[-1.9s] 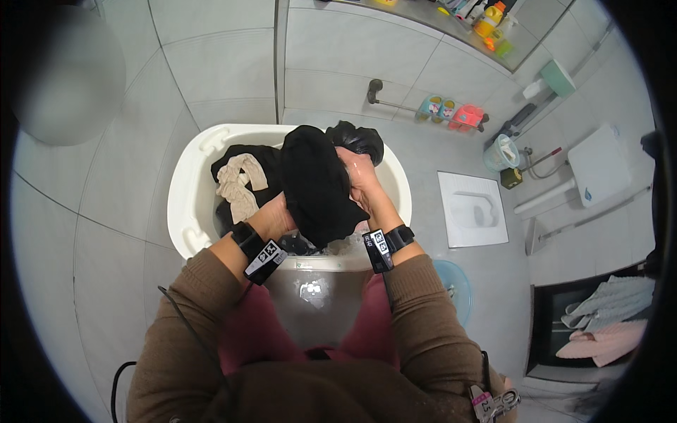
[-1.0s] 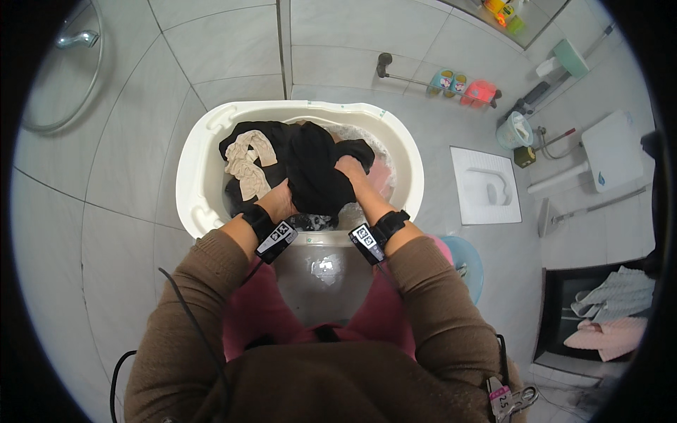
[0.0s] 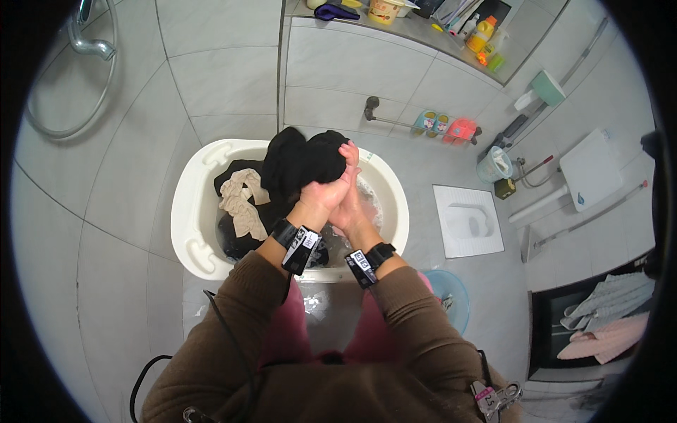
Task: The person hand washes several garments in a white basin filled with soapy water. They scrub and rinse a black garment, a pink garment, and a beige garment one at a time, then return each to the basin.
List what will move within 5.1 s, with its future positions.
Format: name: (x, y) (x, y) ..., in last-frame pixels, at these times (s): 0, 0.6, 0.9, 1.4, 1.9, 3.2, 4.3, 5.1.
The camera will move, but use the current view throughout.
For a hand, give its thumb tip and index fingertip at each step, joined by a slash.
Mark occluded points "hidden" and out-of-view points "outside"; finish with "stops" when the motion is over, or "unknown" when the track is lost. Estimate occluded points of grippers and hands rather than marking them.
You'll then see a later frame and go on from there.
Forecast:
black garment: (307, 160) (315, 186) (324, 208) (309, 223) (299, 225) (313, 216) (299, 232) (294, 229)
left hand: (313, 153)/(342, 143) (334, 171)/(346, 186) (339, 217)/(336, 213) (331, 229)/(327, 227) (324, 222)/(326, 217) (334, 227)/(332, 218) (336, 227)/(336, 215) (329, 225)/(339, 216)
right hand: (372, 166)/(331, 159) (357, 139)/(346, 145) (336, 164)/(333, 172) (319, 188)/(322, 200) (325, 172)/(337, 197) (332, 168)/(337, 164) (342, 153)/(337, 151) (321, 176)/(318, 174)

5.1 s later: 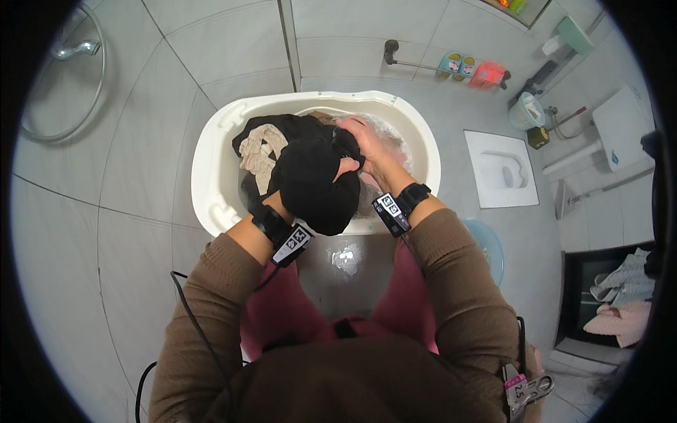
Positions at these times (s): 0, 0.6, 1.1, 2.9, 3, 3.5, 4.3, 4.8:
black garment: (315, 180) (332, 188) (328, 180) (475, 252) stops
pink garment: (372, 180) (372, 180) (372, 180) (372, 180) (372, 180) (377, 152) (334, 171) (346, 175)
left hand: (351, 172)/(362, 161) (335, 201)/(334, 197) (331, 169)/(328, 161) (356, 152)/(360, 143) (349, 144)/(350, 134) (319, 159)/(320, 150) (310, 151)/(323, 167) (333, 166)/(338, 165)
right hand: (340, 120)/(338, 119) (337, 144)/(336, 144) (325, 137)/(331, 145) (510, 195)/(510, 197) (488, 160)/(489, 165) (373, 173)/(380, 161) (330, 154)/(329, 159) (350, 159)/(355, 166)

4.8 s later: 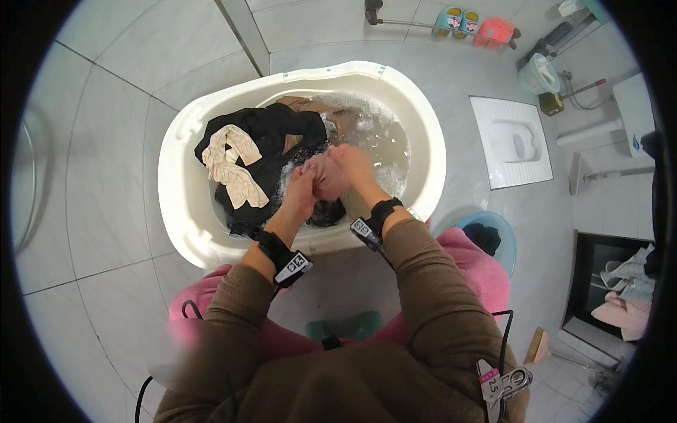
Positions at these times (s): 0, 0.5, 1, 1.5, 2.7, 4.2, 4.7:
pink garment: (327, 178) (311, 186) (324, 183) (316, 176) (299, 185) (327, 182) (318, 187)
left hand: (312, 165)/(318, 160) (302, 170)/(318, 178) (316, 169)/(320, 165) (312, 175)/(322, 187) (292, 161)/(315, 167) (322, 175)/(327, 170) (308, 172)/(324, 180)
right hand: (333, 150)/(340, 156) (306, 194)/(308, 179) (316, 156)/(324, 155) (320, 189)/(325, 185) (300, 199)/(303, 192) (332, 162)/(340, 164) (313, 190)/(318, 191)

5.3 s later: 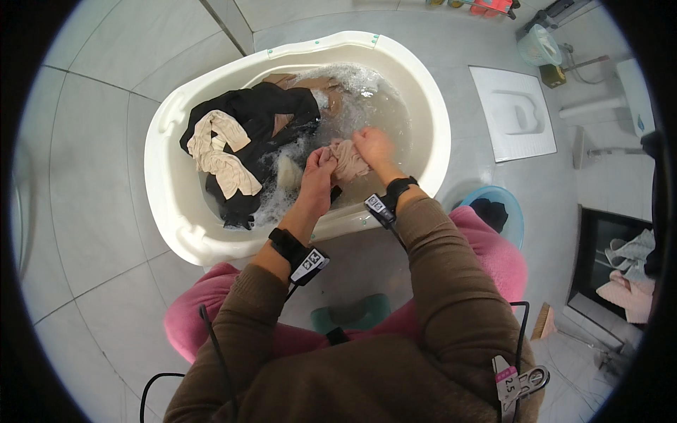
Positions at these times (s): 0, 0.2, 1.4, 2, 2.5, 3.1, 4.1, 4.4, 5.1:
pink garment: (346, 161) (343, 163) (318, 168) (326, 161) (318, 186) (335, 164) (335, 160) (331, 149) (337, 165)
left hand: (331, 157)/(327, 150) (322, 160)/(319, 161) (300, 163)/(314, 171) (317, 158)/(316, 145) (293, 159)/(313, 165) (308, 153)/(312, 150) (309, 151)/(313, 145) (288, 157)/(299, 163) (314, 149)/(317, 144)
right hand: (355, 135)/(360, 141) (362, 141)/(377, 143) (326, 169)/(325, 162) (331, 145)/(336, 141) (308, 179)/(303, 175) (339, 129)/(351, 134) (345, 128)/(350, 137) (344, 157)/(352, 153) (335, 133)/(344, 139)

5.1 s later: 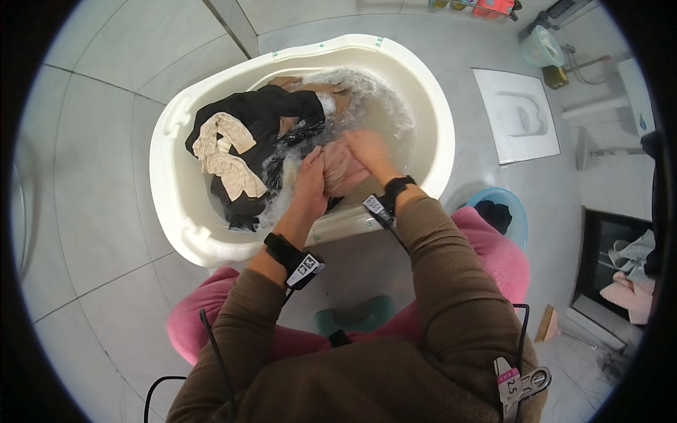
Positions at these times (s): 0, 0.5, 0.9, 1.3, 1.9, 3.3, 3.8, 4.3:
pink garment: (342, 167) (313, 170) (316, 171) (339, 156) (302, 174) (339, 157) (333, 157) (322, 166)
left hand: (319, 151)/(323, 147) (288, 148)/(317, 148) (303, 155)/(314, 159) (298, 161)/(310, 160) (298, 151)/(318, 148) (304, 162)/(301, 162) (337, 151)/(340, 123) (313, 141)/(313, 123)
right hand: (340, 136)/(348, 141) (294, 186)/(293, 172) (298, 141)/(301, 136) (366, 141)/(380, 143) (289, 156)/(295, 159) (363, 152)/(374, 149) (331, 156)/(336, 136) (327, 153)/(316, 110)

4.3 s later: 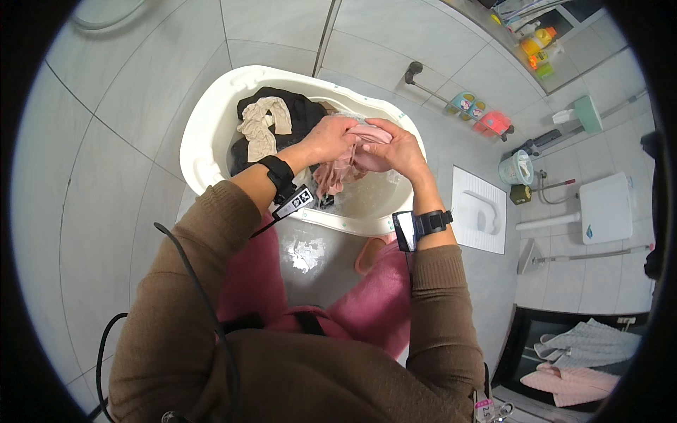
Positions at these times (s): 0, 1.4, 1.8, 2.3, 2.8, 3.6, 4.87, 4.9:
pink garment: (353, 154) (324, 161) (317, 163) (315, 164) (311, 156) (330, 176) (339, 159) (341, 159)
left hand: (356, 139)/(359, 130) (342, 127)/(342, 135) (333, 132)/(335, 137) (331, 131)/(336, 136) (320, 139)/(318, 138) (292, 188)/(299, 171) (337, 140)/(329, 143) (346, 138)/(338, 141)
right hand: (365, 145)/(368, 122) (335, 186)/(331, 173) (343, 189)/(341, 173) (343, 174)/(338, 166) (332, 187)/(323, 177) (376, 170)/(380, 166) (356, 151)/(358, 137) (352, 149)/(354, 133)

